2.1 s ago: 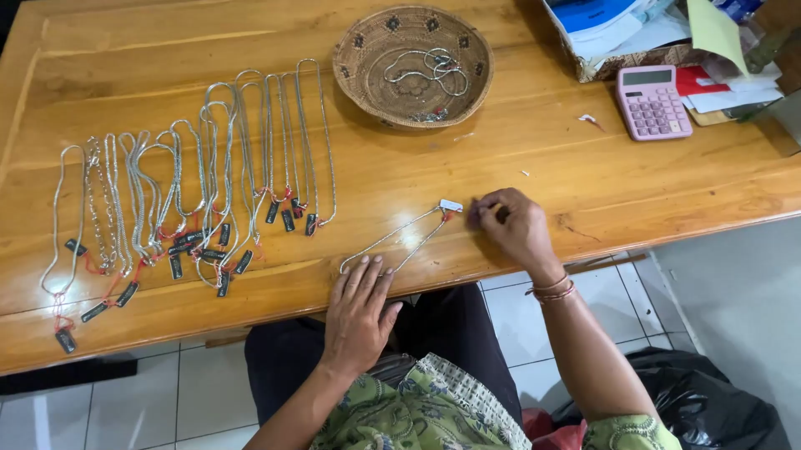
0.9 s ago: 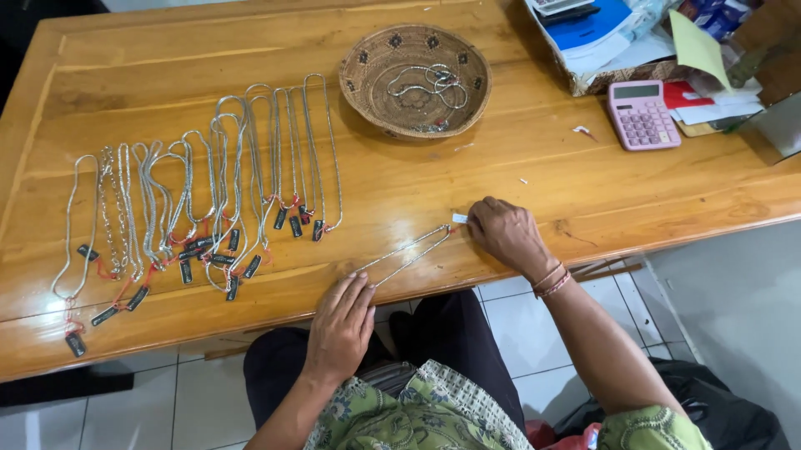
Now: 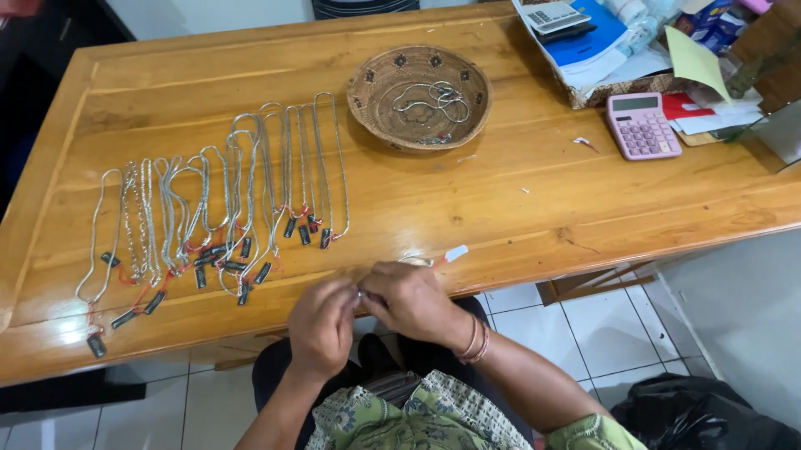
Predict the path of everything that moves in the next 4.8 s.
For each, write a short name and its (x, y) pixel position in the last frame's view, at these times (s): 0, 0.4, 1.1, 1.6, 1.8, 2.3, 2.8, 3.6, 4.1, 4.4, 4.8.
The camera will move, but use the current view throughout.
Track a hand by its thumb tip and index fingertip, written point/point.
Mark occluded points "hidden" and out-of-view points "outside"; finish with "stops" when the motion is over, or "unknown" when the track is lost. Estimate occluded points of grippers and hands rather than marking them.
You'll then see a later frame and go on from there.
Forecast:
silver chain necklace with tag: (407, 261) (391, 245) (422, 242) (427, 240) (425, 240) (427, 234) (440, 228) (443, 225) (442, 223) (419, 241) (423, 241)
small purple polishing cloth: (440, 232) (425, 208) (479, 225) (482, 208) (478, 220) (473, 227) (406, 252) (401, 254) (401, 253) (443, 222) (461, 220)
left hand: (354, 301)/(355, 286) (386, 281)/(393, 282) (390, 267)/(390, 244) (394, 278)/(389, 258) (379, 271)/(381, 256) (387, 272)/(382, 258) (390, 264)/(387, 267) (387, 265)/(385, 263) (390, 265)/(384, 270) stops
right hand: (360, 297)/(364, 294) (407, 212)/(407, 215) (461, 232)/(466, 217) (467, 215)/(475, 201) (475, 232)/(471, 216) (463, 228)/(459, 221) (401, 256)/(401, 252) (396, 259)/(393, 255) (399, 258)/(398, 251) (436, 229)/(432, 227) (461, 222)/(457, 221)

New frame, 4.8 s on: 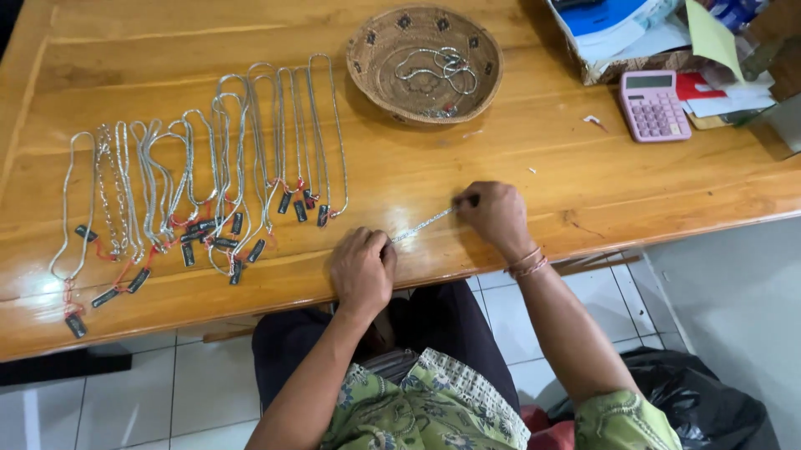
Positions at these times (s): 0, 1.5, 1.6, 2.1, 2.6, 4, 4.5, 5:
silver chain necklace with tag: (425, 222) (416, 224) (430, 197) (420, 218) (425, 216) (404, 230) (430, 212) (410, 226)
small purple polishing cloth: (466, 201) (432, 205) (405, 226) (464, 197) (470, 206) (417, 217) (400, 243) (410, 229)
right hand: (465, 204)/(461, 202) (432, 210)/(430, 208) (403, 233)/(400, 227) (457, 200)/(454, 192) (467, 212)/(462, 203) (418, 221)/(414, 217) (398, 249)/(396, 242) (407, 235)/(406, 231)

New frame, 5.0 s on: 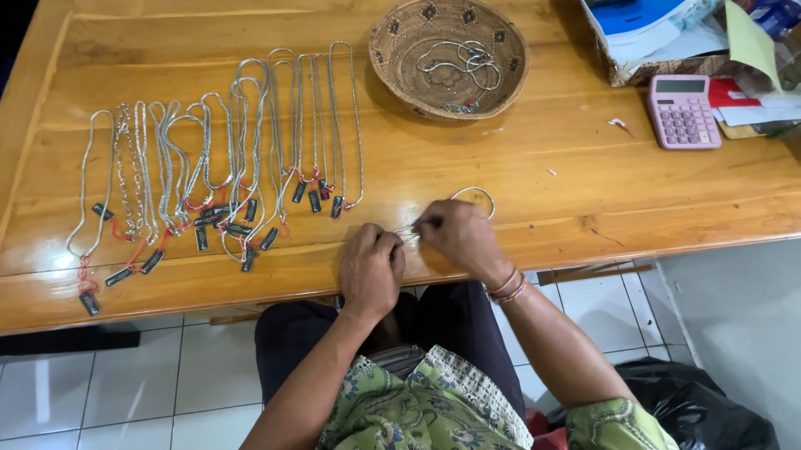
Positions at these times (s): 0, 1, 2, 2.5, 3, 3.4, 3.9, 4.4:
silver chain necklace with tag: (425, 221) (438, 221) (435, 223) (435, 222) (424, 223) (425, 222) (410, 237) (420, 230)
small purple polishing cloth: (425, 224) (486, 210) (469, 193) (466, 189) (447, 224) (404, 223) (414, 218) (446, 237)
left hand: (400, 246)/(397, 248) (397, 255)/(392, 255) (400, 234)/(396, 229) (406, 224)/(402, 223) (398, 226)/(392, 223) (394, 228)/(387, 231) (386, 232)/(383, 235) (379, 252)/(378, 246)
right hand: (422, 230)/(421, 226) (484, 213)/(481, 208) (464, 194)/(461, 188) (465, 194)/(462, 190) (443, 225)/(439, 220) (405, 224)/(398, 219) (410, 222)/(406, 216) (442, 239)/(438, 232)

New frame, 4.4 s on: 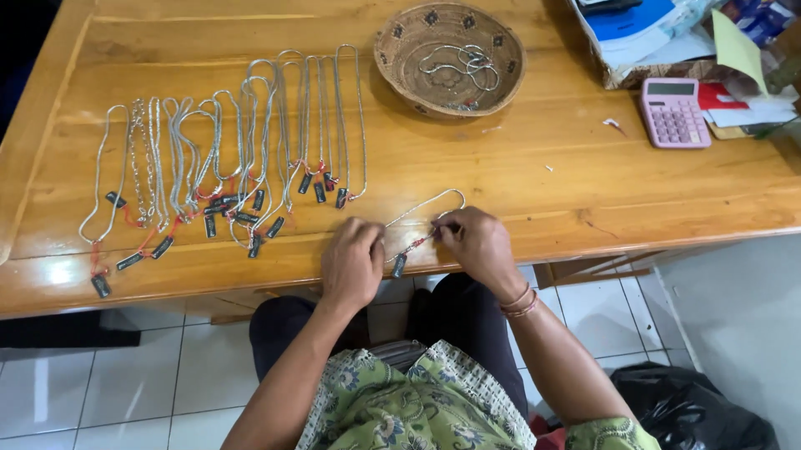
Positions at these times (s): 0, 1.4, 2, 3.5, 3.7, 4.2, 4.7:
small purple polishing cloth: (444, 229) (432, 244) (440, 253) (498, 230) (464, 235) (448, 240) (458, 228)
left hand: (380, 242)/(379, 236) (398, 260)/(389, 266) (423, 256)/(408, 246) (420, 263)/(413, 261) (418, 256)/(416, 255) (426, 270)/(420, 253) (426, 275)/(421, 254)
right hand: (441, 231)/(437, 224) (427, 247)/(425, 241) (441, 253)/(434, 247) (496, 234)/(486, 217) (459, 232)/(454, 226) (442, 240)/(438, 235) (451, 229)/(448, 224)

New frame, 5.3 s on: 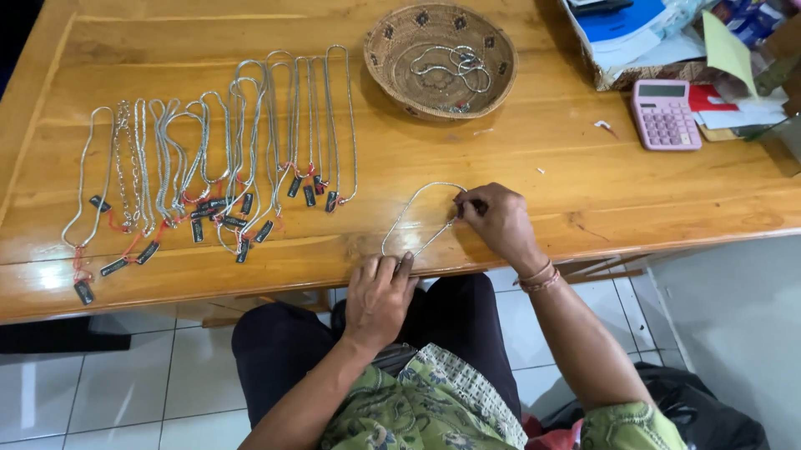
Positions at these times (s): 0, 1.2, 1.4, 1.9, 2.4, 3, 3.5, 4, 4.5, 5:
silver chain necklace with tag: (422, 222) (419, 222) (414, 224) (414, 241) (429, 224) (429, 226) (426, 229) (420, 225) (412, 231) (405, 231)
small purple polishing cloth: (468, 206) (445, 233) (425, 228) (415, 208) (454, 176) (485, 225) (468, 228) (445, 227) (434, 218) (418, 209)
left hand: (419, 278)/(410, 257) (412, 291)/(407, 262) (404, 290)/(404, 264) (405, 286)/(392, 257) (413, 286)/(400, 262) (398, 246)/(394, 232) (389, 251)/(386, 237) (387, 254)/(383, 243) (394, 266)/(387, 244) (393, 274)/(383, 254)
right hand: (463, 205)/(460, 200) (438, 234)/(438, 226) (421, 228)/(415, 222) (414, 209)/(410, 206) (450, 175)/(448, 167) (480, 225)/(477, 220) (470, 231)/(457, 222) (441, 227)/(433, 219) (430, 218)/(426, 211) (416, 208)/(415, 205)

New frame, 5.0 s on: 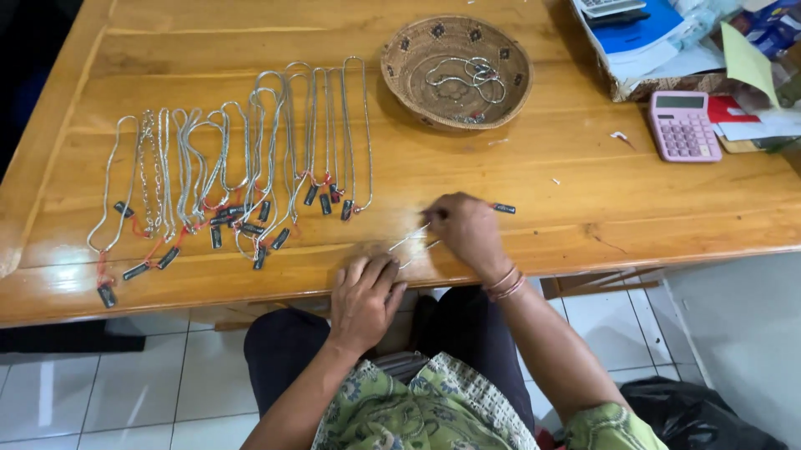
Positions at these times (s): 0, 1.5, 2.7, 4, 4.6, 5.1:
silver chain necklace with tag: (419, 240) (431, 232) (416, 241) (416, 239) (442, 227) (439, 227)
small purple polishing cloth: (433, 217) (458, 225) (425, 223) (436, 214) (401, 231) (394, 240)
left hand: (408, 282)/(398, 262) (421, 292)/(405, 263) (388, 259)/(386, 252) (390, 250)/(380, 249) stops
right hand: (430, 217)/(429, 214) (456, 225)/(450, 222) (422, 226)/(418, 219) (442, 220)/(440, 212) (395, 240)/(393, 220) (395, 247)/(392, 241)

